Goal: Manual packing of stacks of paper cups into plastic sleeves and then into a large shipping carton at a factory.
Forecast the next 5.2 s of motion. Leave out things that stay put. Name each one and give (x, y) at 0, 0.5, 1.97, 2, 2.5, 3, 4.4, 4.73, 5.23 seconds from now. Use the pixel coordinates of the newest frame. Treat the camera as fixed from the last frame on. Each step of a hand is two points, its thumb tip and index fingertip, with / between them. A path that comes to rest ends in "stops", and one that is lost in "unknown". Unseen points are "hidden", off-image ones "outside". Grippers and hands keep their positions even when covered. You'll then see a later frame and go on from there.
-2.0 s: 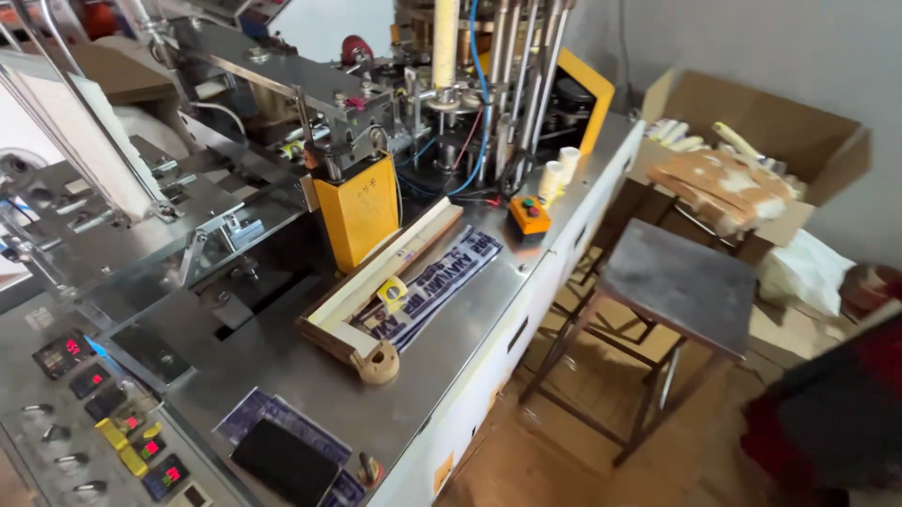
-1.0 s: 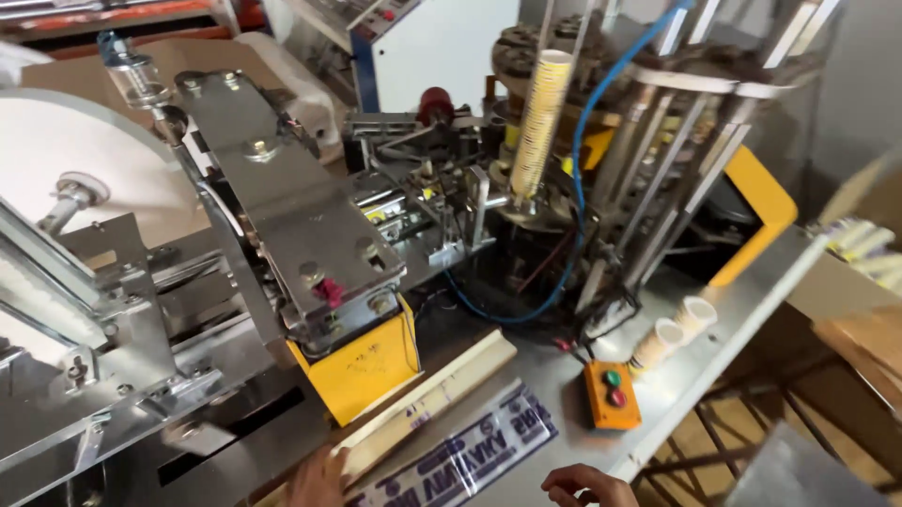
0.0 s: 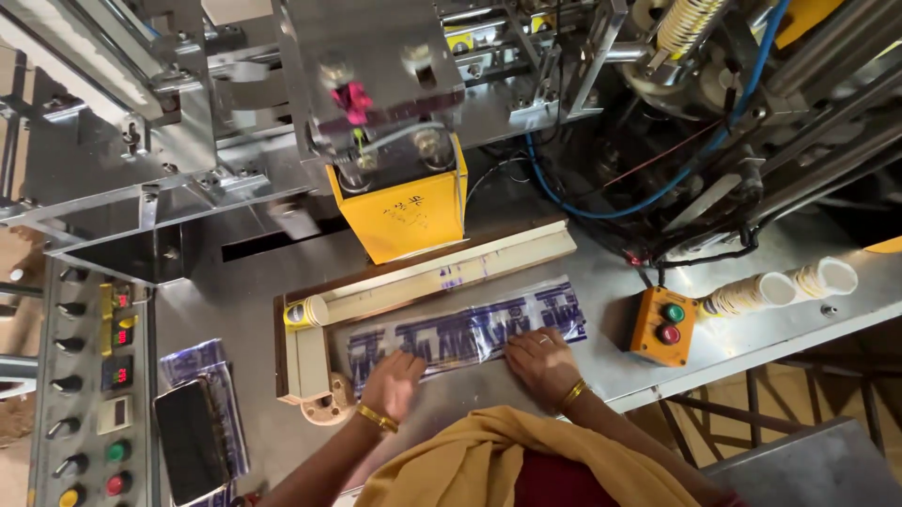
clear plastic sleeve with blue print: (465, 335) (466, 335) (426, 363) (417, 367) (422, 355) (453, 350) (442, 405) (430, 379) (523, 349)
left hand: (415, 373)/(420, 362) (415, 349)/(416, 348) (366, 359)/(369, 344) (344, 355)/(347, 339) (342, 339)/(350, 326) (384, 318)/(389, 328) (406, 410)/(406, 387) (386, 378)/(378, 381) (498, 411)/(511, 402)
right hand: (512, 361)/(508, 347) (540, 328)/(535, 316) (463, 381)/(458, 367) (465, 375)/(461, 368) (466, 372)/(473, 367) (493, 380)/(503, 371) (429, 403)/(430, 394) (446, 417)/(438, 419) (563, 344)/(560, 342)

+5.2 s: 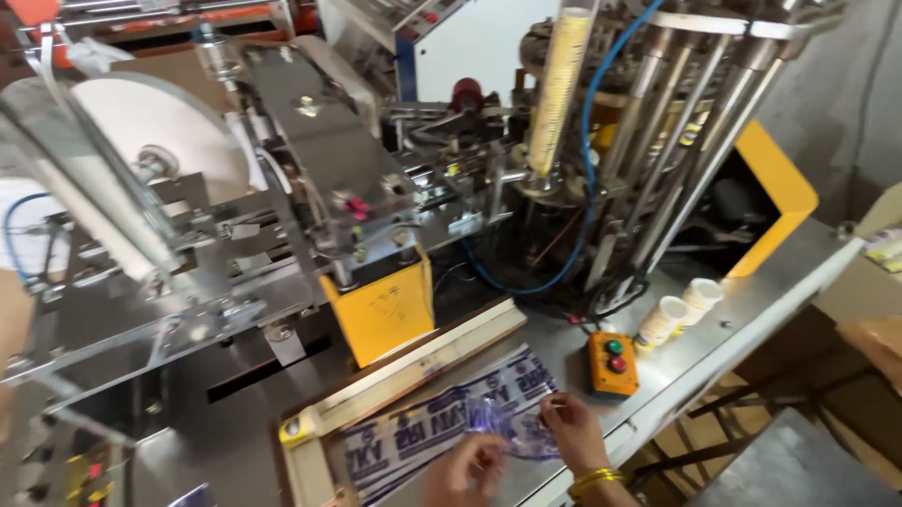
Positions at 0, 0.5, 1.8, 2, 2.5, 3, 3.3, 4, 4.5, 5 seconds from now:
short yellow printed paper cup stack: (299, 428) (299, 428) (299, 428) (299, 428) (296, 414) (298, 406) (294, 403) (313, 396) stops
clear plastic sleeve with blue print: (513, 428) (517, 382) (507, 438) stops
long stack of yellow paper cups: (558, 92) (558, 92) (614, 198) (470, 356) (383, 387) (373, 389) (364, 389) (369, 394) (367, 397) (378, 389)
left hand: (502, 465)/(511, 452) (561, 201)/(554, 177) (547, 263)/(537, 210) (426, 384)/(430, 348) (299, 421)/(258, 401) (319, 427)/(298, 402) (310, 417)/(299, 385) (426, 380)/(431, 346) (438, 362)/(426, 337) (377, 401)/(359, 368)
right hand: (544, 403)/(541, 404) (544, 348)/(545, 329) (653, 237)/(654, 229) (519, 351)/(523, 315) (434, 380)/(444, 349) (473, 361)/(470, 352) (465, 366)/(465, 360) (482, 368)/(482, 363) (441, 359)/(442, 355) (451, 351)/(453, 348)

